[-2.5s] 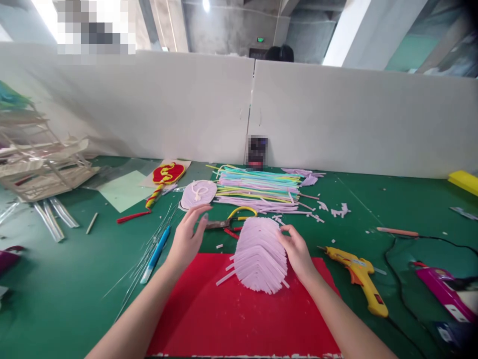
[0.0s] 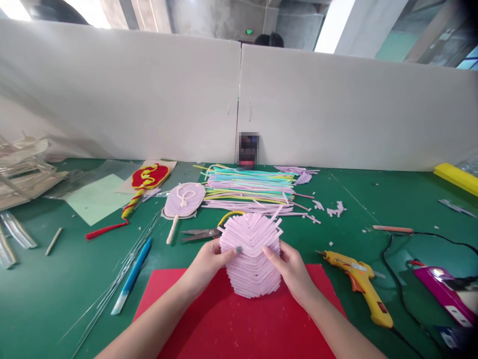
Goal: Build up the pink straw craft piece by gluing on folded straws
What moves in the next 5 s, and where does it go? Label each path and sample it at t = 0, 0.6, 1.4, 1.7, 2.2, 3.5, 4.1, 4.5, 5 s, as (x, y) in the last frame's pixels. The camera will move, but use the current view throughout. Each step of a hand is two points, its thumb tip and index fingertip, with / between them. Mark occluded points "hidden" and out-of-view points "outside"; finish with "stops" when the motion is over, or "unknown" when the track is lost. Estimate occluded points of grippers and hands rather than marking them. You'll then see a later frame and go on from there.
pink woven straw craft piece: (252, 255) (251, 277) (253, 289) (254, 290) (254, 288) (256, 288) (257, 297) (259, 303) (262, 305)
long pink straw: hidden hidden hidden hidden (256, 191) (293, 293) (284, 299) (285, 302) (286, 319)
left hand: (244, 250)/(246, 249) (243, 247)/(243, 249) (226, 234)/(232, 243) (225, 233)/(232, 246) (224, 233)/(231, 246) (229, 241)/(231, 248) (233, 249)/(234, 255) (231, 247)/(232, 257) (234, 252)/(241, 251)
right hand: (264, 247)/(258, 240) (273, 240)/(275, 226) (261, 218)/(256, 217) (250, 206)/(249, 210) (260, 191)/(257, 192) (300, 298)/(296, 295) (287, 302)/(286, 304) (290, 304)/(289, 306) (295, 325)/(291, 324)

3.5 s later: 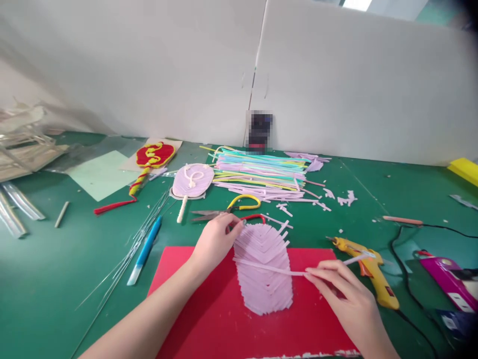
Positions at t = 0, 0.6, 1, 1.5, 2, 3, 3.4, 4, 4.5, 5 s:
pink woven straw craft piece: (264, 268) (265, 275) (267, 281) stops
long pink straw: (305, 274) (295, 279) (296, 281) (298, 296) (296, 291) (290, 291) (291, 291) (291, 290) (292, 284) (291, 282)
left hand: (241, 222)/(242, 230) (245, 230)/(245, 236) (243, 229)/(243, 238) (246, 234)/(251, 233) (277, 277)/(285, 262) outside/(283, 286) (285, 352)/(276, 282) (283, 347)/(273, 276) (281, 352)/(275, 277) (280, 339)/(270, 269)
right hand: (313, 278)/(308, 276) (299, 282)/(297, 283) (302, 284)/(300, 285) (307, 302)/(303, 301) (301, 298)/(299, 298) (296, 295)/(295, 300) (296, 291)/(294, 294) (296, 289)/(293, 292) (298, 282)/(292, 286) (296, 281)/(291, 284)

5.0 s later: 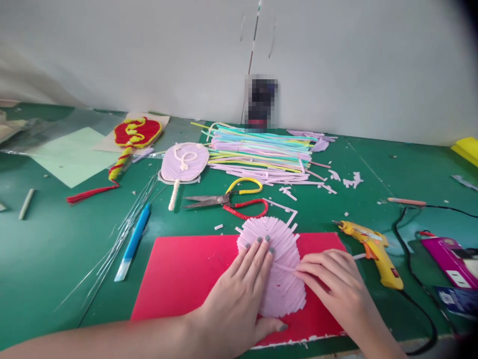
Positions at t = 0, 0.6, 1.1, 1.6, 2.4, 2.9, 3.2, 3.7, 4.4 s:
long pink straw: (297, 270) (295, 268) (294, 267) (295, 265) (295, 266) (294, 261) (291, 257) (284, 249) (284, 258)
right hand: (303, 270)/(297, 272) (284, 264)/(280, 265) (289, 268)/(278, 265) (290, 268)/(279, 266) (293, 269)/(277, 265) (298, 268)/(276, 265) (295, 265)/(276, 265) (288, 258)/(277, 267) (308, 256)/(291, 250)

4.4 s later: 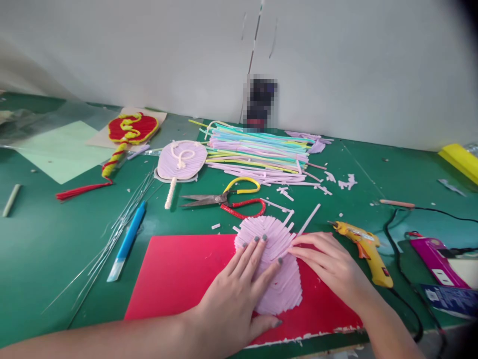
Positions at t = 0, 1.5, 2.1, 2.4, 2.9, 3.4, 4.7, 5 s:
long pink straw: (281, 257) (282, 254) (282, 253) (283, 254) (283, 254) (283, 254) (283, 247) (283, 247)
yellow hot glue gun: (366, 245) (366, 245) (366, 245) (366, 245) (365, 242) (384, 247) (339, 264) (328, 262)
right hand: (305, 256)/(287, 249) (298, 277)/(284, 252) (297, 276)/(284, 252) (358, 257)/(353, 243) (355, 247)/(370, 253) (375, 256)/(390, 262) (336, 281)/(348, 273) (328, 281)/(337, 271)

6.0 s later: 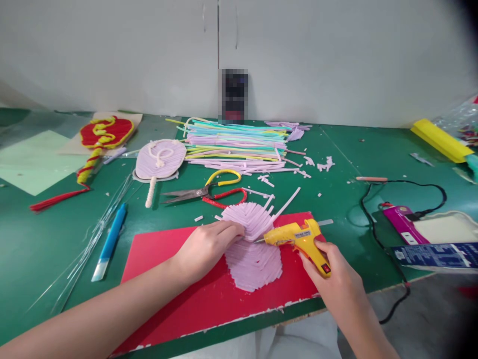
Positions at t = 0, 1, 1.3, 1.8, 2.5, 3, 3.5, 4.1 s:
yellow hot glue gun: (304, 237) (311, 233) (313, 233) (316, 230) (318, 227) (339, 224) stops
right hand: (308, 255)/(310, 247) (312, 249)/(318, 244) (314, 248)/(320, 244) (318, 246)/(324, 241) (319, 243)/(325, 237) (330, 232)/(350, 224) (290, 240)/(283, 224) (277, 253)/(269, 228)

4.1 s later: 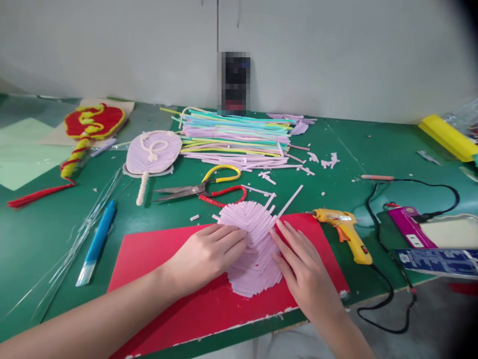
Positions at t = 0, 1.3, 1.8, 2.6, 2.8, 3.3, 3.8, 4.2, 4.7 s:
left hand: (241, 249)/(247, 247) (261, 309)/(254, 253) (261, 307)/(255, 253) (261, 310)/(256, 253) (261, 310)/(256, 253) (261, 306)/(256, 253) stops
right hand: (277, 256)/(270, 230) (279, 259)/(266, 239) (278, 258)/(266, 237) (273, 260)/(270, 228) (272, 261)/(268, 227) (272, 260)/(272, 225) (275, 259)/(273, 228) (276, 260)/(268, 234) (278, 260)/(270, 234)

